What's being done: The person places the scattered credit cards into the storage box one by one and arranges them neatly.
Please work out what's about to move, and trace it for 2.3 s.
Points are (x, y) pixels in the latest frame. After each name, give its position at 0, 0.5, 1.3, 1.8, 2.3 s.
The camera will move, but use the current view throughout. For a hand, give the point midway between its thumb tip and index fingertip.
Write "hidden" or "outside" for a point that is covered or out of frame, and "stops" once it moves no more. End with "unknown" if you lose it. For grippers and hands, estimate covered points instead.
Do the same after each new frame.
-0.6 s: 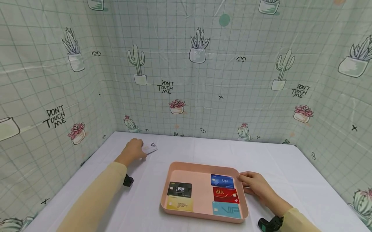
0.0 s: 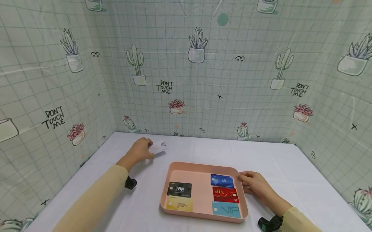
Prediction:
white credit card: (158, 148) (167, 149) (181, 160) (185, 167) (185, 175)
left hand: (155, 149) (164, 151) (178, 160) (181, 166) (181, 175)

